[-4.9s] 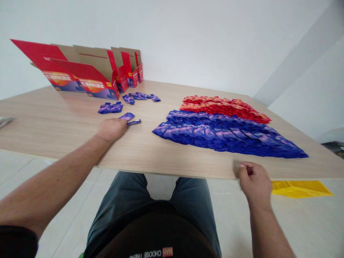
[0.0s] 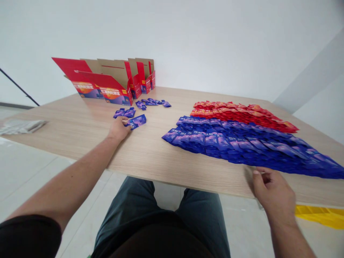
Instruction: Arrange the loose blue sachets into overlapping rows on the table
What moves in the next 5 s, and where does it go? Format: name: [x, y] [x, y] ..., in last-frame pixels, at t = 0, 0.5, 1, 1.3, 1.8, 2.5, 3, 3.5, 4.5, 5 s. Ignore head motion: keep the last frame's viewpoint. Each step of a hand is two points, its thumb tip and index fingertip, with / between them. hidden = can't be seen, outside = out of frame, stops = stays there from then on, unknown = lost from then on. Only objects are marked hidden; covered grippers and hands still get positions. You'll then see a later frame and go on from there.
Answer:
blue sachet: [137, 122] [182, 172] [201, 181] [244, 128] [234, 141] [230, 141] hidden hidden hidden hidden
blue sachet: [129, 113] [129, 113] [129, 113] [129, 113] [129, 113] [129, 113] [129, 113] [130, 114] [173, 160] [183, 173]
blue sachet: [119, 113] [119, 113] [119, 113] [119, 113] [119, 113] [119, 113] [122, 112] [125, 115] [161, 157] [176, 175]
left hand: [131, 126]/[127, 120] [173, 158]/[176, 156] [194, 167]/[194, 152] [157, 144]/[156, 139] [155, 144]/[155, 142] [155, 145]/[156, 142] [129, 115]/[122, 112] [137, 114]/[128, 112] [177, 164]/[171, 152] [191, 184]/[184, 167]
right hand: [254, 172]/[254, 171] [216, 183]/[212, 176] [212, 182]/[213, 188] [253, 130]/[257, 136] [240, 135]/[239, 140] [245, 146]/[243, 143] [235, 167]/[239, 166] [235, 168]/[238, 168] [193, 175]/[191, 174] [189, 180]/[190, 180]

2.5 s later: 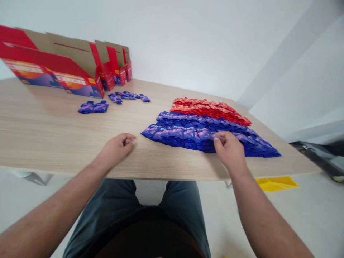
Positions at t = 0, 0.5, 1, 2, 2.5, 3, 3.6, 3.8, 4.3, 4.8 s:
blue sachet: [100, 108] [100, 108] [101, 109] [152, 156] [163, 168] [203, 150] [215, 135] [214, 135] [216, 136] hidden
blue sachet: [87, 108] [89, 106] [94, 110] [139, 153] [156, 170] [157, 171] [157, 172] [158, 172] stops
left hand: [133, 142]/[134, 139] [99, 110]/[89, 106] [110, 110]/[98, 106] [156, 160]/[151, 148] [170, 177]/[164, 162] [170, 177]/[161, 162] [169, 179]/[160, 163] [168, 178]/[159, 163] [169, 174]/[162, 163] [169, 171]/[164, 161]
right hand: [215, 138]/[214, 135] [208, 157]/[211, 156] [208, 158]/[211, 157] [172, 168]/[170, 168] [169, 173]/[170, 173] [208, 152]/[211, 158] [220, 132]/[219, 135] [220, 132]/[218, 135] [199, 163]/[197, 165] [165, 189]/[167, 192]

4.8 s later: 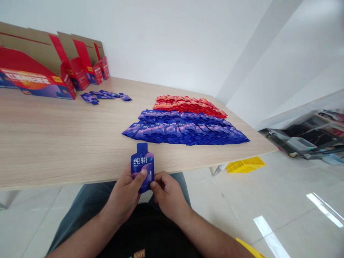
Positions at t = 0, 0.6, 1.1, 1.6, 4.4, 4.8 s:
blue sachet: [142, 168] [175, 123] [179, 127] [183, 129] hidden hidden
blue sachet: hidden hidden hidden hidden [103, 138] [98, 142]
blue sachet: hidden hidden hidden hidden [51, 137] [37, 146]
left hand: [150, 166]/[146, 158] [137, 163]/[136, 160] [140, 166]/[137, 162] [132, 165]/[132, 162] [106, 143]/[109, 131] [102, 145]/[99, 133]
right hand: [150, 184]/[151, 187] [187, 120]/[186, 122] [188, 124]/[184, 126] [192, 134]/[191, 136] [193, 149]/[195, 152] [192, 148]/[194, 150]

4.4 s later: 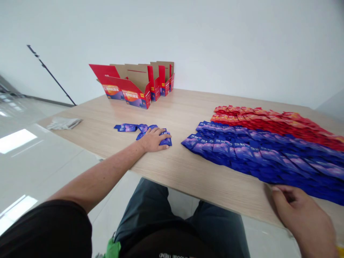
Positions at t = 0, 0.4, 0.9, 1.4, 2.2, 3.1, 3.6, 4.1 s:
blue sachet: [166, 141] [163, 145] [165, 139] [189, 141] [233, 144] hidden hidden hidden
blue sachet: hidden hidden hidden [158, 139] [158, 139] [158, 139] [157, 137] [171, 138]
blue sachet: [141, 136] [136, 143] [146, 144] stops
left hand: [168, 147]/[170, 136] [166, 148]/[164, 137] [166, 143]/[161, 130] unknown
right hand: [270, 187]/[274, 192] [272, 186]/[272, 188] [274, 185]/[271, 186] [223, 189]/[218, 189] [237, 142]/[237, 145] [245, 184]/[241, 178] [240, 183]/[237, 176] [236, 182]/[234, 174]

